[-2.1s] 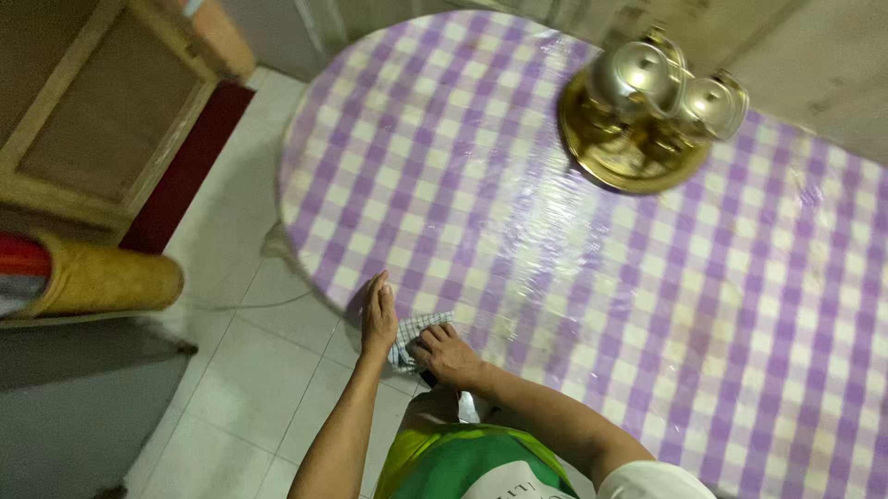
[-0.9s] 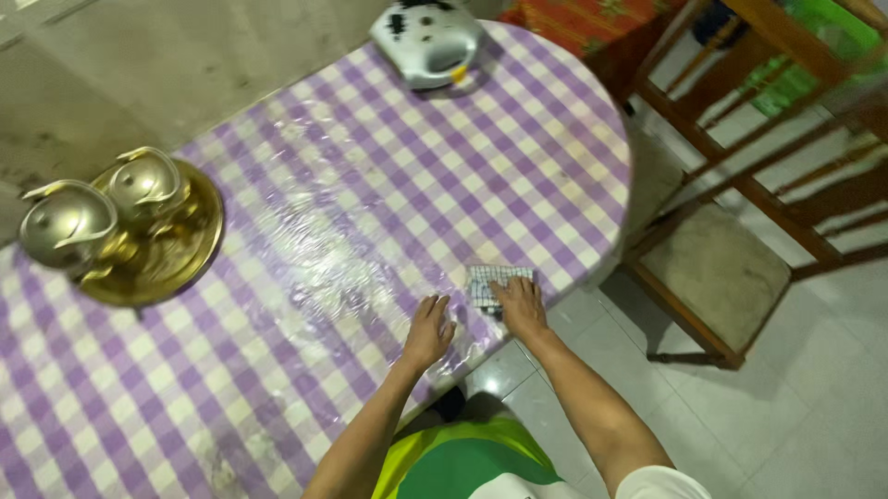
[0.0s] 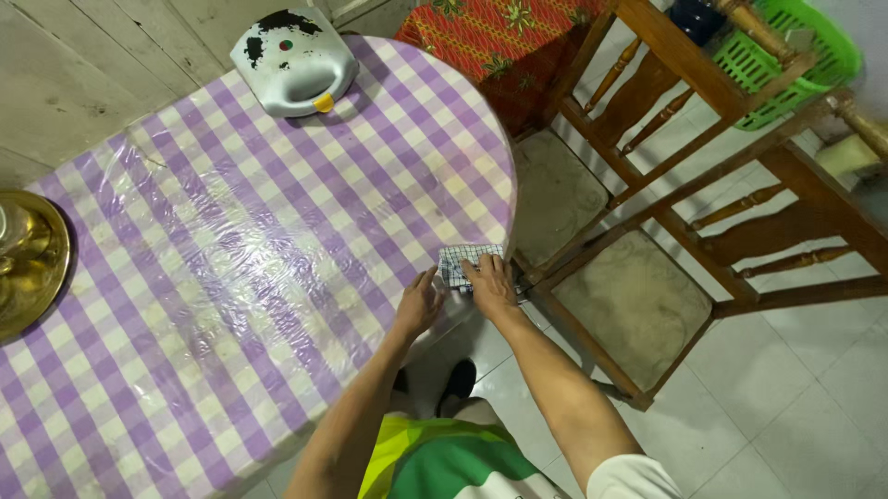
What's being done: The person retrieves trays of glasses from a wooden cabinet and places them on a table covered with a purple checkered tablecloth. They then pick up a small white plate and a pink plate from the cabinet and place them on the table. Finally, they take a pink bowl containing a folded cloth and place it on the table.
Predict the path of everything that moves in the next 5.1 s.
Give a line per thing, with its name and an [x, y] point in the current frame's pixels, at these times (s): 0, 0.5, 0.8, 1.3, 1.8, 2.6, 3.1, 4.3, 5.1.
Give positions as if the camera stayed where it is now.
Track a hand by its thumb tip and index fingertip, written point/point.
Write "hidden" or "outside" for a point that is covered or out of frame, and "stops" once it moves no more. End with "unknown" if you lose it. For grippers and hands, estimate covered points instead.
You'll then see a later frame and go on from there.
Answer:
folded checkered cleaning cloth: [469, 266] [488, 198] [500, 149] [506, 92] [502, 96] [509, 93] [509, 93] hidden hidden
left hand: [442, 293]/[434, 265] [468, 233]/[459, 212] [476, 203]/[465, 184] [492, 180]/[477, 165] [495, 177]/[479, 158] [493, 206]/[480, 186] [431, 267]/[413, 258] outside outside
right hand: [483, 280]/[463, 259] [499, 224]/[480, 206] [511, 180]/[492, 163] [503, 125]/[491, 116] [479, 157]/[472, 132] [494, 186]/[485, 172] [435, 262]/[417, 251] outside outside

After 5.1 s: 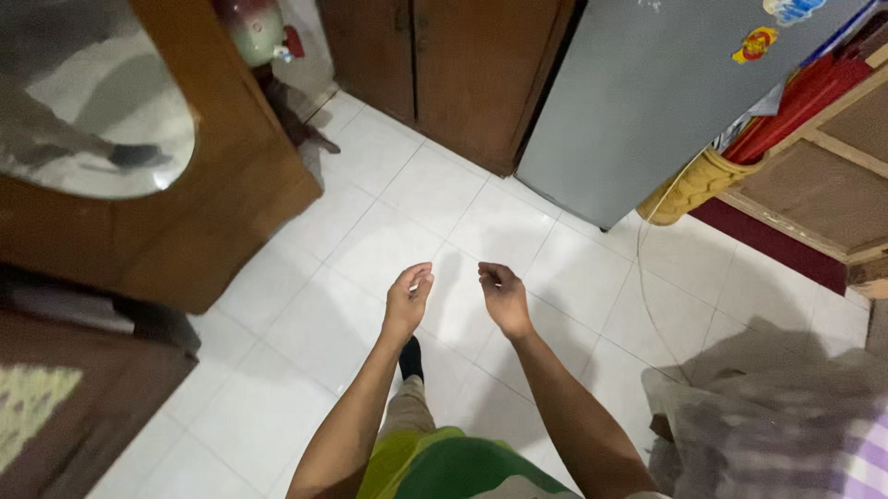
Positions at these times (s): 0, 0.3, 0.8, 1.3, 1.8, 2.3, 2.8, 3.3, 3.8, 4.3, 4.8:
left hand: [430, 278]/[429, 267] [414, 200]/[415, 192] [419, 118]/[423, 115] [446, 34]/[448, 40] outside outside outside outside outside outside outside
right hand: [484, 274]/[482, 266] [465, 205]/[463, 200] [461, 123]/[458, 123] [481, 47]/[478, 49] outside outside outside outside outside outside outside

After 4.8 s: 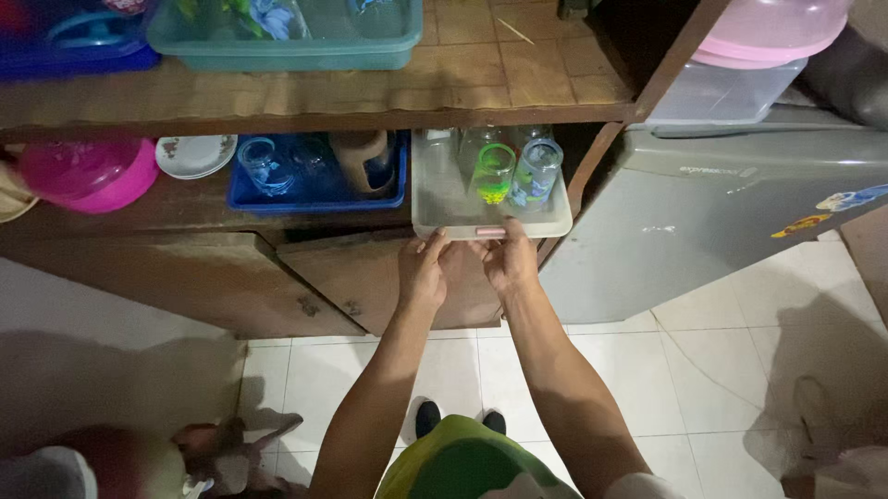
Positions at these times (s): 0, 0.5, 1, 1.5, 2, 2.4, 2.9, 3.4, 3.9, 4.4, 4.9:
white plastic tray of drinking glasses: [490, 179] [489, 177] [489, 179] [496, 180] [491, 176] [491, 177] [496, 182] [498, 181] [492, 186] [500, 198] [516, 223]
left hand: [442, 230]/[447, 229] [440, 231]/[444, 230] [440, 231]/[446, 229] [442, 233]/[448, 233] [436, 234]/[440, 235] [422, 225]/[431, 230] [420, 221]/[421, 220] [426, 217]/[424, 205] [415, 206]/[429, 195] [431, 204]/[449, 194] [434, 193]/[456, 195]
right hand: [507, 217]/[499, 212] [506, 216]/[497, 213] [505, 216]/[498, 215] [512, 218]/[498, 217] [505, 220]/[498, 216] [506, 225]/[499, 222] [517, 230]/[506, 227] [507, 234]/[504, 225] [508, 249]/[505, 241] [524, 283]/[521, 269] [546, 321]/[542, 296]

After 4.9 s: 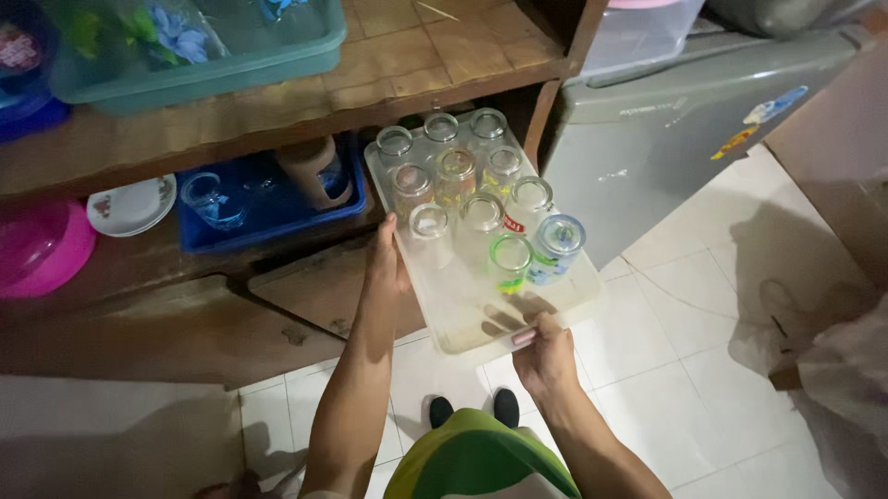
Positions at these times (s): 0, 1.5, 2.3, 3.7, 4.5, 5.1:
white plastic tray of drinking glasses: [479, 227] [561, 300] [825, 444] outside outside outside
left hand: [393, 216]/[415, 213] [473, 290]/[481, 265] [747, 410]/[751, 369] outside outside outside
right hand: [531, 318]/[521, 295] [629, 412]/[611, 372] outside outside outside outside

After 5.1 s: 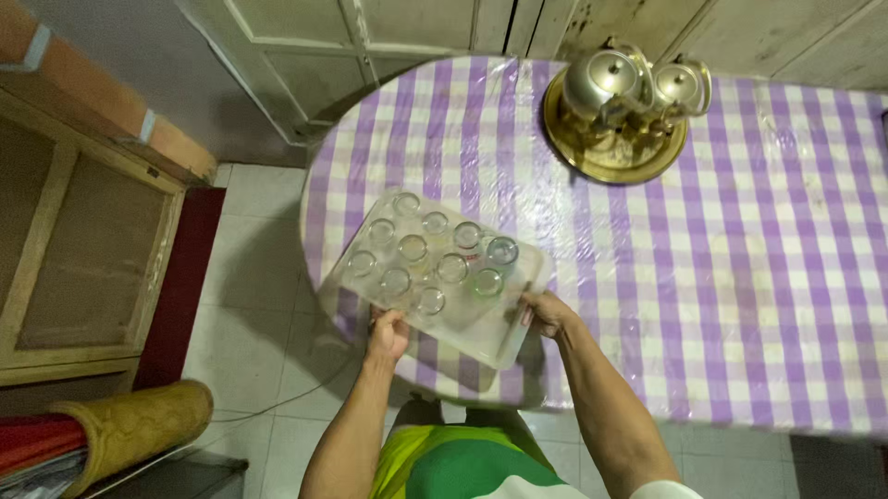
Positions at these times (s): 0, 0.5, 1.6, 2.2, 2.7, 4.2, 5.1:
white plastic tray of drinking glasses: [441, 274] [442, 229] [443, 205] [446, 165] [448, 132] [449, 108] [451, 99]
left hand: [401, 314]/[391, 290] [408, 282]/[408, 271] [418, 270]/[419, 264] [423, 232]/[418, 225] [426, 206]/[421, 200] [434, 179]/[425, 169] [436, 174]/[424, 165]
right hand: [521, 296]/[519, 301] [519, 243]/[519, 253] [518, 248]/[530, 240] [522, 210]/[529, 202] [521, 176]/[529, 165] [524, 154]/[533, 143] [528, 142]/[534, 131]

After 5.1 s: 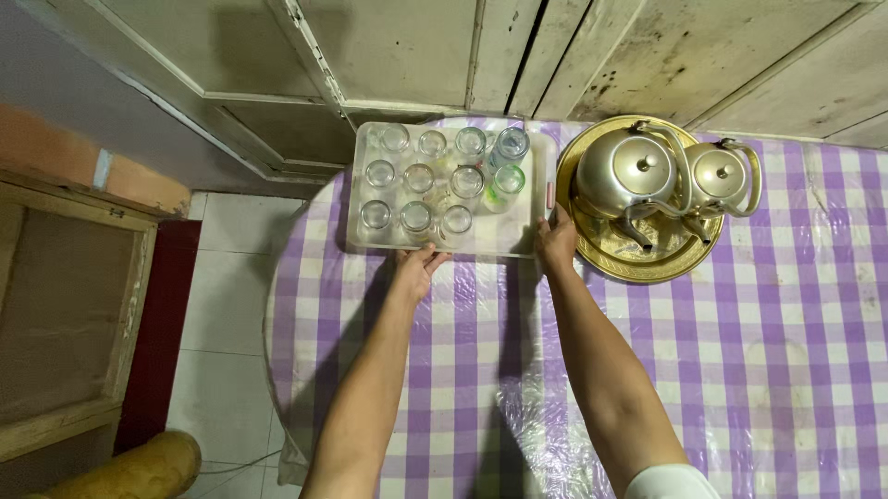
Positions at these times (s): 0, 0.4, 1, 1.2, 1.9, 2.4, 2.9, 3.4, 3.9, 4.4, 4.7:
left hand: [431, 247]/[417, 232] [434, 243]/[422, 231] [436, 259]/[430, 254] [433, 280]/[428, 272] [370, 421]/[373, 413] outside outside outside outside outside unknown
right hand: [541, 217]/[548, 202] [543, 216]/[554, 199] [527, 264]/[553, 247] [505, 283]/[522, 264] [398, 394]/[391, 380] outside outside outside outside unknown

